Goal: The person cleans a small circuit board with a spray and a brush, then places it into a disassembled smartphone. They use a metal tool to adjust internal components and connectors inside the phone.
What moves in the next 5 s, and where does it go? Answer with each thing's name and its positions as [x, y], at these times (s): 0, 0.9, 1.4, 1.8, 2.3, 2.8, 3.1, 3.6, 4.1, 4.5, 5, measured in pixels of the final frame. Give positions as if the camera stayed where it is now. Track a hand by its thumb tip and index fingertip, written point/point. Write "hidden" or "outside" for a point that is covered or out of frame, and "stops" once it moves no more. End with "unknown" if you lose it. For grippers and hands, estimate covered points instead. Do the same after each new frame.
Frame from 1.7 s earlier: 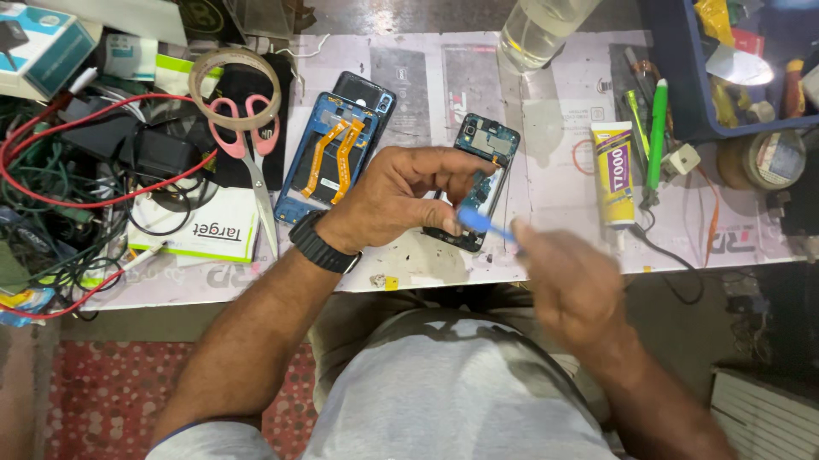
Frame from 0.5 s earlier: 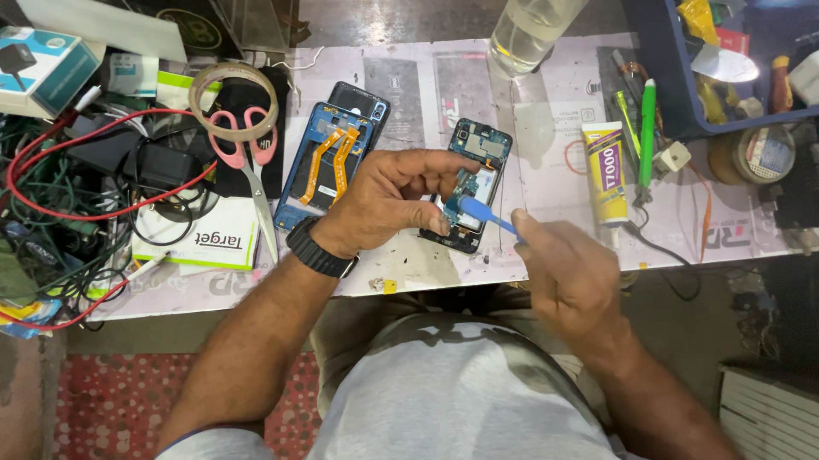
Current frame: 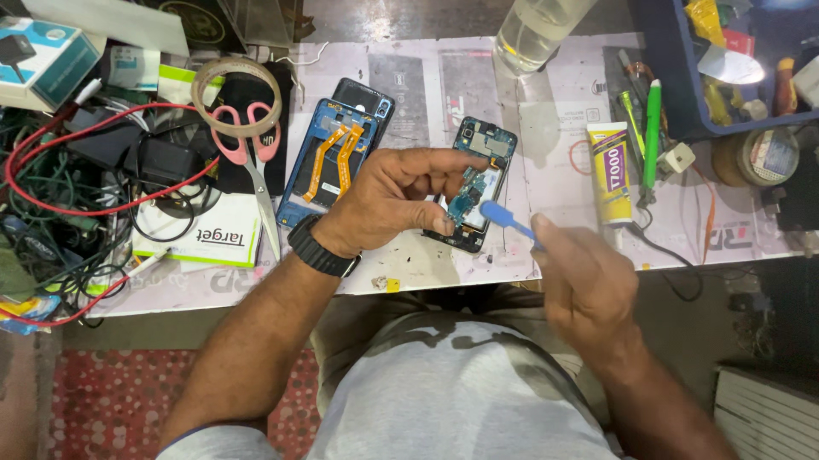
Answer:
blue toothbrush: [526, 230] [512, 230] [469, 194] [493, 181] [499, 180] [506, 190] [486, 195] [505, 180] [529, 204] [509, 216] [489, 220]
small teal circuit board: [466, 195] [464, 195] [455, 186] [451, 183] [451, 180] [451, 184] [444, 181] [455, 171] [448, 169] [443, 184] [446, 185]
left hand: [452, 233]/[480, 166] [450, 232]/[476, 168] [448, 212]/[467, 156] [440, 208]/[463, 158] [441, 205]/[462, 155] [436, 200]/[464, 158] [435, 195]/[464, 154] [450, 191]/[464, 161] [446, 183]/[448, 148] [432, 188]/[453, 155] [435, 191]/[455, 157]
right hand: [545, 248]/[540, 217] [526, 249]/[520, 217] [483, 220]/[478, 185] [519, 192]/[507, 166] [533, 205]/[509, 172] [542, 205]/[512, 181] [533, 208]/[504, 182] [537, 197]/[514, 174] [552, 225]/[544, 194] [538, 228]/[523, 208] [529, 222]/[509, 207]

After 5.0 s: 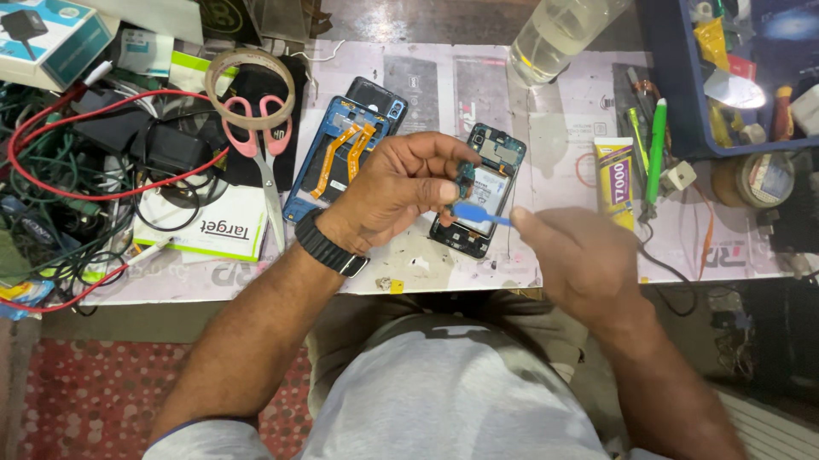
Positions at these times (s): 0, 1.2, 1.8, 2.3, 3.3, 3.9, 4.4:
blue toothbrush: [503, 221] [518, 217] [514, 226] [523, 220] [514, 225] [521, 218] [529, 212]

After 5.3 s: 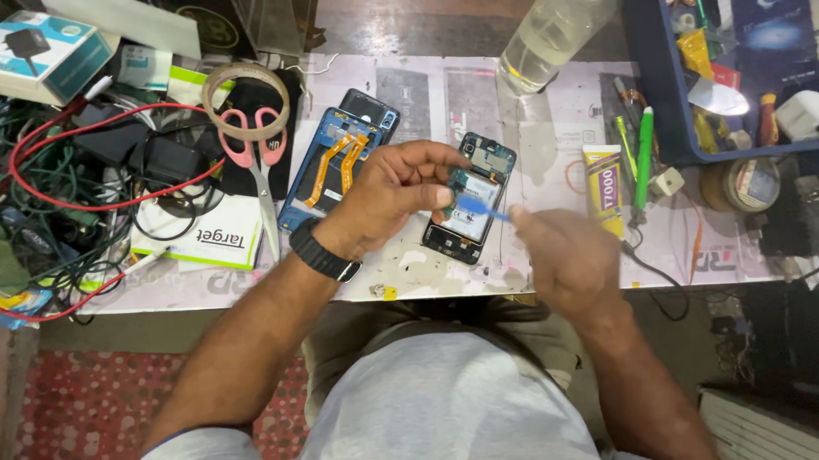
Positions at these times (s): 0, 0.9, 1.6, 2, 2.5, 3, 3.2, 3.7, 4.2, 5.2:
blue toothbrush: [504, 216] [502, 196] [561, 194] stops
small teal circuit board: [456, 188] [461, 179] [467, 193] [475, 229] [461, 255] [460, 264] [458, 261] [454, 259] [458, 259] [461, 260]
left hand: [450, 197]/[466, 165] [458, 196]/[462, 139] [455, 199]/[463, 174] [461, 233]/[475, 202] [455, 205]/[457, 183] [450, 201]/[452, 179] [451, 203]/[453, 181] [448, 206]/[450, 184] [449, 208]/[449, 185] [444, 244]/[448, 215]
right hand: [531, 226]/[519, 209] [536, 210]/[525, 190] [551, 204]/[565, 187] [480, 249]/[483, 217] [474, 273]/[484, 246] [470, 282]/[476, 257] [469, 281]/[476, 257] [467, 278]/[474, 259] [469, 280]/[483, 254] [472, 281]/[488, 255]

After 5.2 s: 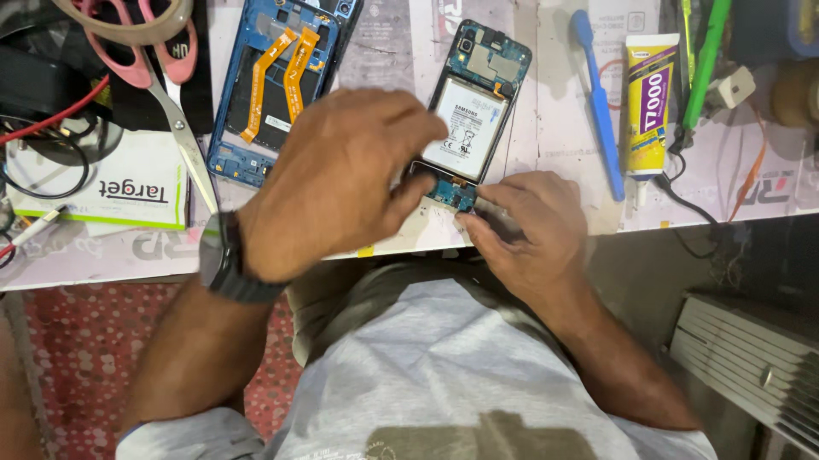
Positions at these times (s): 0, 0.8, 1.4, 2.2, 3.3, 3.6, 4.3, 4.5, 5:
left hand: [426, 183]/[431, 140] [422, 200]/[408, 141] [420, 198]/[403, 149] [431, 211]/[413, 158] [429, 210]/[413, 154] [431, 216]/[412, 164] [432, 208]/[415, 156] stops
right hand: [463, 219]/[487, 188] [462, 211]/[488, 176] [461, 204]/[485, 175] [477, 213]/[502, 184] stops

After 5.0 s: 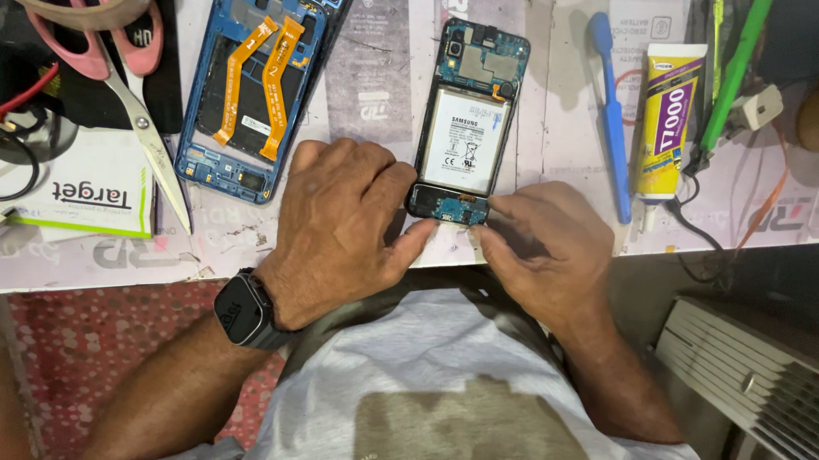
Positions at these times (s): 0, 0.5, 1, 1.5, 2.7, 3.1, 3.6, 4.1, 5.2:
left hand: [430, 231]/[411, 176] [425, 232]/[416, 176] [420, 233]/[428, 206] [427, 246]/[439, 216] [429, 257]/[437, 215] [427, 258]/[438, 217] [429, 254]/[441, 219] [430, 229]/[430, 194] [423, 215]/[426, 191]
right hand: [479, 229]/[499, 196] [482, 227]/[501, 196] [481, 228]/[499, 198] [484, 233]/[484, 212] [480, 235]/[482, 212] [485, 231]/[491, 212] [504, 228]/[512, 210] [513, 221]/[531, 198] [542, 215]/[541, 194]

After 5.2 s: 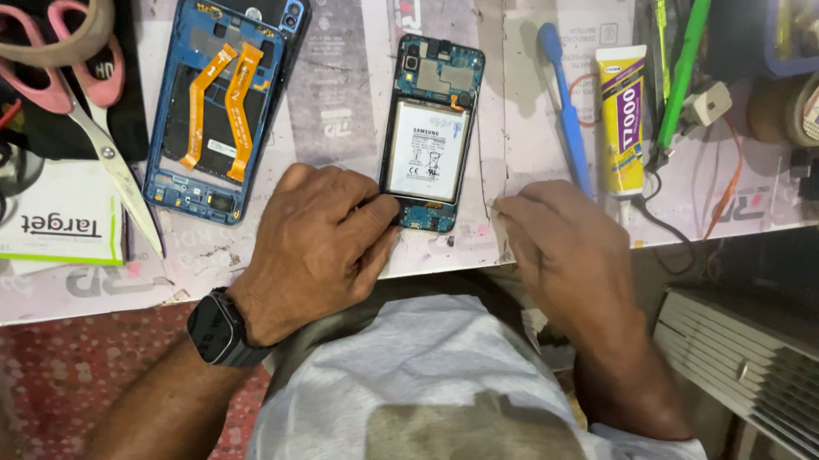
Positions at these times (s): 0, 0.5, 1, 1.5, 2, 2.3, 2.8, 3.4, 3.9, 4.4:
left hand: [392, 230]/[392, 208] [400, 253]/[399, 225] [407, 261]/[408, 223] [405, 260]/[411, 221] [407, 258]/[408, 219] [425, 259]/[442, 225] [429, 236]/[440, 203] [439, 178]/[440, 167] [465, 177]/[452, 162] [463, 183]/[450, 164]
right hand: [509, 223]/[507, 203] [486, 239]/[473, 222] [474, 233]/[476, 211] [464, 224]/[471, 214] [472, 226]/[476, 215] [471, 228]/[474, 220] [465, 235]/[471, 223] [456, 236]/[462, 222] [448, 234]/[456, 213] [457, 232]/[460, 222]

